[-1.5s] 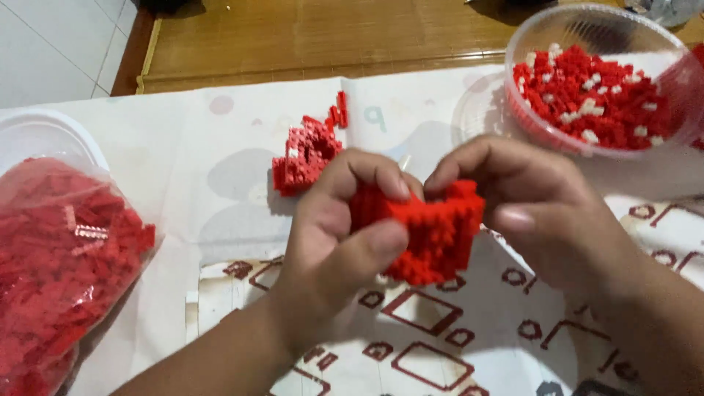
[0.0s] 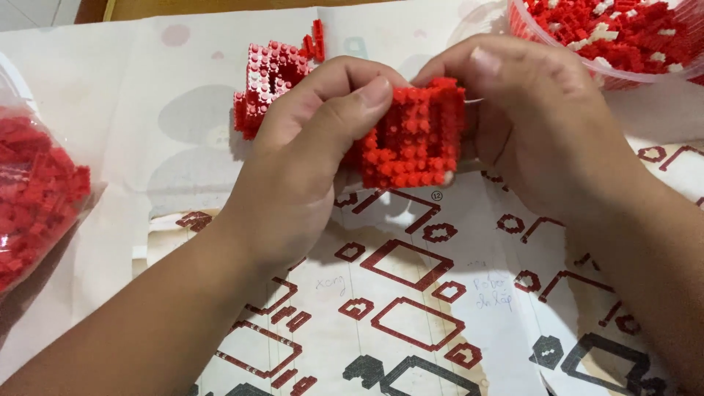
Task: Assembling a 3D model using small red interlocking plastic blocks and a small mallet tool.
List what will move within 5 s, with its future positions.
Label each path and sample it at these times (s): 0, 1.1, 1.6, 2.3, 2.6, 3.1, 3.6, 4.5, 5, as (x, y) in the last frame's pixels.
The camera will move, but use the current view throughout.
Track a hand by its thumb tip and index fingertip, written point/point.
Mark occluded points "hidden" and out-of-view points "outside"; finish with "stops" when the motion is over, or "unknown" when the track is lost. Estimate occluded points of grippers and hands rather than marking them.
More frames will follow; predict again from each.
red hollow block assembly: (409, 137) (346, 104) (264, 47) (333, 95) (353, 109) (357, 117) (359, 125) (360, 129) (365, 131)
left hand: (379, 87)/(403, 105) (234, 34)/(345, 73) (87, 6)/(248, 20) (248, 23)/(322, 60) (278, 34)/(353, 72) (277, 28)/(363, 78) (276, 36)/(359, 86) (275, 38)/(363, 89) (281, 40)/(368, 90)
right hand: (466, 62)/(424, 85) outside/(464, 73) outside/(486, 48) (610, 15)/(604, 10) (591, 31)/(565, 30) (569, 64)/(550, 59) (669, 45)/(634, 55) outside (617, 7)/outside

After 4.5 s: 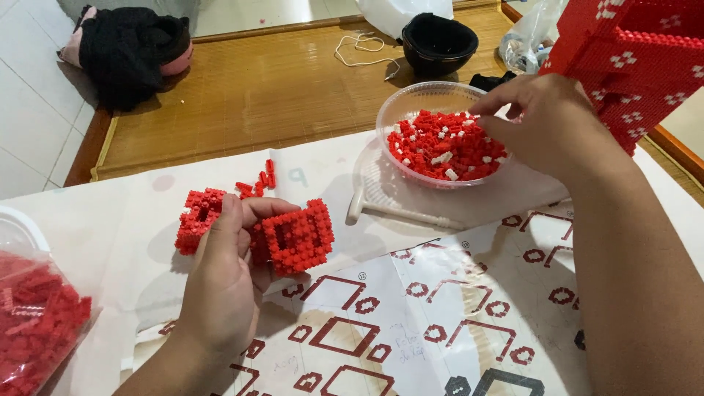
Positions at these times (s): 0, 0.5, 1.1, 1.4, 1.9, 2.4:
red hollow block assembly: (295, 239) (298, 240) (299, 241) (323, 269) (300, 267) (300, 267)
small red brick: hidden hidden hidden (439, 124) (338, 227) (327, 231)
left hand: (226, 195)/(293, 212) (230, 196)/(296, 213) (232, 198)/(298, 213) (338, 256)/(330, 255) (323, 247)/(321, 222) (317, 235)/(316, 232)
right hand: (483, 117)/(473, 108) (456, 134)/(443, 126) (444, 116)/(444, 120) (442, 122)/(436, 123) (349, 220)/(335, 213) (335, 236)/(326, 222)

